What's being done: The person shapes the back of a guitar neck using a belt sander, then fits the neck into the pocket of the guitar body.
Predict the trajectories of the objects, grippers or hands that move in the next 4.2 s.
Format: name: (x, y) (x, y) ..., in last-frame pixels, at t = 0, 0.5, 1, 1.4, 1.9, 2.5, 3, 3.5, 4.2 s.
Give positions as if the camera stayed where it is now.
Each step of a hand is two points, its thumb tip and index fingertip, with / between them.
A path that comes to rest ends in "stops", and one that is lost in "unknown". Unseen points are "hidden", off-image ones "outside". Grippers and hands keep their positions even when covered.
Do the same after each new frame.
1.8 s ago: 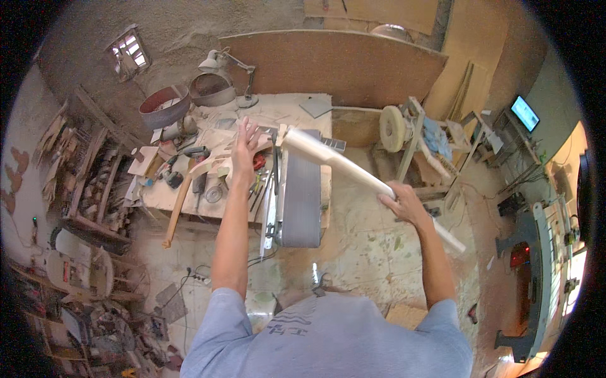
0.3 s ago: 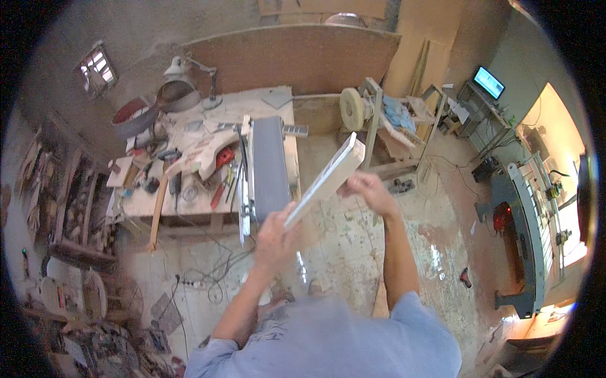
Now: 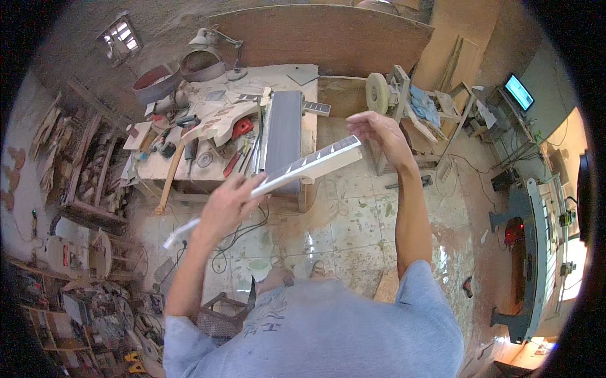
guitar neck with dark fretboard and triangular inlays: (260, 189) (222, 153) (229, 168) (228, 171) (233, 168) stops
left hand: (258, 200)/(262, 174) (241, 155)/(255, 134) (236, 166)/(250, 144) (245, 171)/(245, 145) (255, 154)/(248, 141) (254, 157)/(248, 142) stops
right hand: (371, 116)/(350, 121) (296, 123)/(310, 126) (280, 107)/(291, 96) (272, 111)/(277, 97) (273, 109)/(279, 94) unknown

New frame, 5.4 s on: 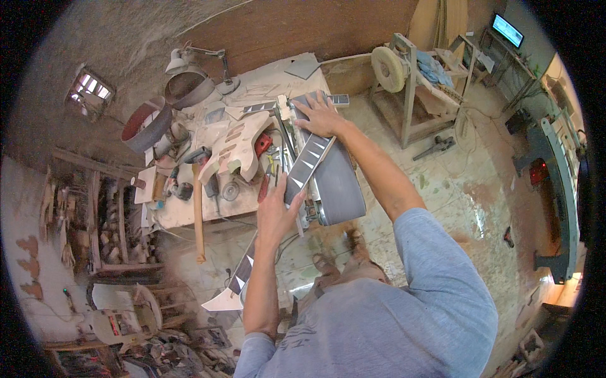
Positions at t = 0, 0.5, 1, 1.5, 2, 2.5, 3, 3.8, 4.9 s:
guitar neck with dark fretboard and triangular inlays: (277, 210) (274, 215) (272, 215) (272, 214) (267, 213) (268, 209) (268, 206) (264, 210) (310, 255)
left hand: (303, 195)/(283, 174) (303, 196)/(285, 171) (303, 193)/(287, 171) (304, 193)/(288, 170) (299, 195)/(285, 170) (296, 196)/(282, 170) (303, 192)/(288, 166) (294, 201)/(283, 171) (307, 245)/(329, 237)

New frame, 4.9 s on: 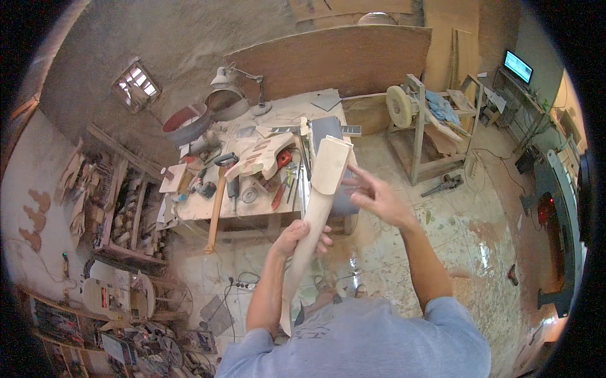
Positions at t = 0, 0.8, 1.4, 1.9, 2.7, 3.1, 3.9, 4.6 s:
guitar neck with dark fretboard and triangular inlays: (308, 238) (337, 293) (357, 264) (392, 193) (397, 172) (392, 160) (390, 148) (377, 134)
left hand: (306, 225)/(327, 228) (333, 280)/(334, 270) (359, 269)/(355, 251) (296, 175)/(306, 178) (344, 143)/(345, 123) (336, 140)/(337, 124) (332, 142)/(331, 130) (321, 145)/(316, 132)
right hand: (352, 193)/(350, 165) (340, 291)/(312, 290) (341, 273)/(331, 254) (383, 199)/(372, 161) (382, 172)/(362, 148) (381, 165)/(366, 143) (382, 154)/(370, 140) (372, 144)/(358, 131)

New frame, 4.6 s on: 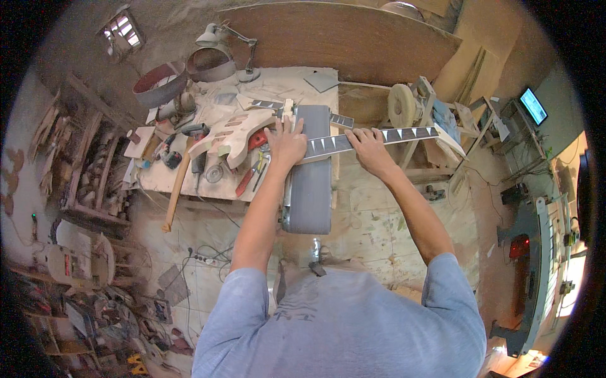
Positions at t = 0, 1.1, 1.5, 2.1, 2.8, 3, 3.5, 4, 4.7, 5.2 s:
guitar neck with dark fretboard and triangular inlays: (369, 139) (386, 170) (383, 174) (393, 182) (380, 174) (382, 169) (383, 150) (365, 142) (366, 144) (372, 153)
left hand: (301, 137)/(299, 119) (321, 135)/(328, 120) (319, 137)/(326, 123) (334, 139)/(340, 127) (314, 136)/(322, 124) (318, 136)/(325, 124) (320, 136)/(322, 121) (300, 136)/(298, 120) (300, 137)/(301, 121) (303, 136)/(306, 121)
right hand: (361, 148)/(349, 130) (377, 174)/(367, 152) (373, 180)/(363, 156) (383, 190)/(376, 161) (370, 182)/(360, 154) (374, 178)/(365, 153) (379, 162)/(368, 140) (361, 155)/(349, 134) (361, 158)/(352, 136) (364, 166)/(357, 143)

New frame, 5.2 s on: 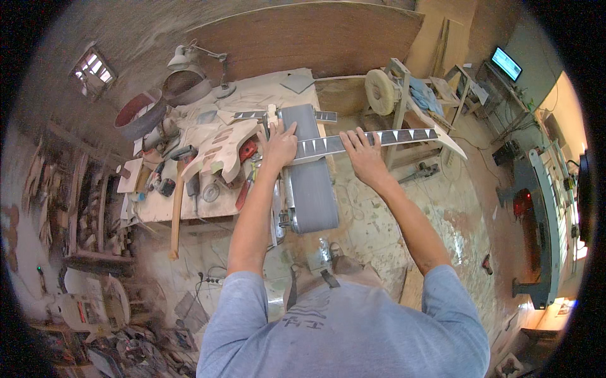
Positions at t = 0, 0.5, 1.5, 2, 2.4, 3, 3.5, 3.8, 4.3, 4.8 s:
guitar neck with dark fretboard and triangular inlays: (362, 141) (361, 138) (367, 131) (360, 153) (321, 242) (301, 293) (340, 324) (382, 308) (366, 301) (367, 301)
left hand: (292, 138)/(292, 123) (293, 139)/(292, 124) (298, 135)/(297, 120) (219, 112)/(232, 100) (243, 180)/(261, 152) (266, 274)/(266, 228) (331, 333)/(343, 277) (380, 334)/(400, 302) (364, 311)/(387, 305) (365, 310)/(385, 294)
right hand: (357, 155)/(346, 134) (360, 155)/(346, 133) (363, 138)/(350, 126) (348, 150)/(334, 144) (322, 226)/(306, 219) (315, 282)/(302, 280) (340, 326)/(332, 311) (362, 307)/(365, 287) (356, 277)/(353, 268) (358, 281)/(353, 274)

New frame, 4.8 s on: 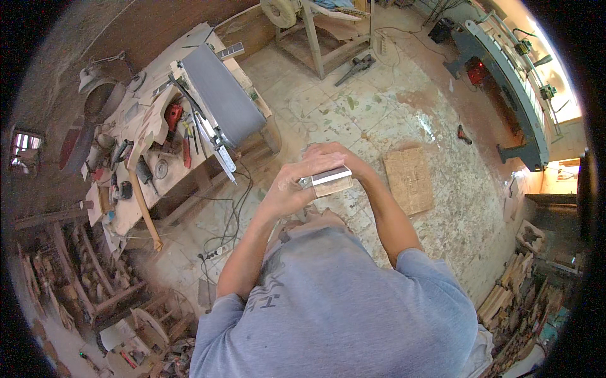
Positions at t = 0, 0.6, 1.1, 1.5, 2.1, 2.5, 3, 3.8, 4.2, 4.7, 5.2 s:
guitar neck with dark fretboard and triangular inlays: (331, 181) (276, 189) (214, 199) (193, 172) (217, 213) (209, 205) (193, 213) (192, 212) (210, 230) (232, 227) (232, 226)
left hand: (330, 188)/(340, 162) (231, 189)/(238, 164) (141, 171)/(156, 168) (151, 150)/(166, 153) (153, 197)/(157, 199) (142, 174)/(144, 168) (161, 145)/(156, 136) (145, 153)/(152, 155) (189, 220)/(194, 222) (198, 256)/(202, 254) (190, 274)/(193, 274)
right hand: (315, 169)/(307, 164) (285, 204)/(280, 192) (214, 211)/(213, 179) (193, 186)/(194, 156) (208, 212)/(228, 198) (199, 207)/(216, 199) (181, 211)/(201, 202) (186, 209)/(198, 190) (195, 229)/(220, 214) (223, 233)/(232, 215) (223, 234)/(228, 217)

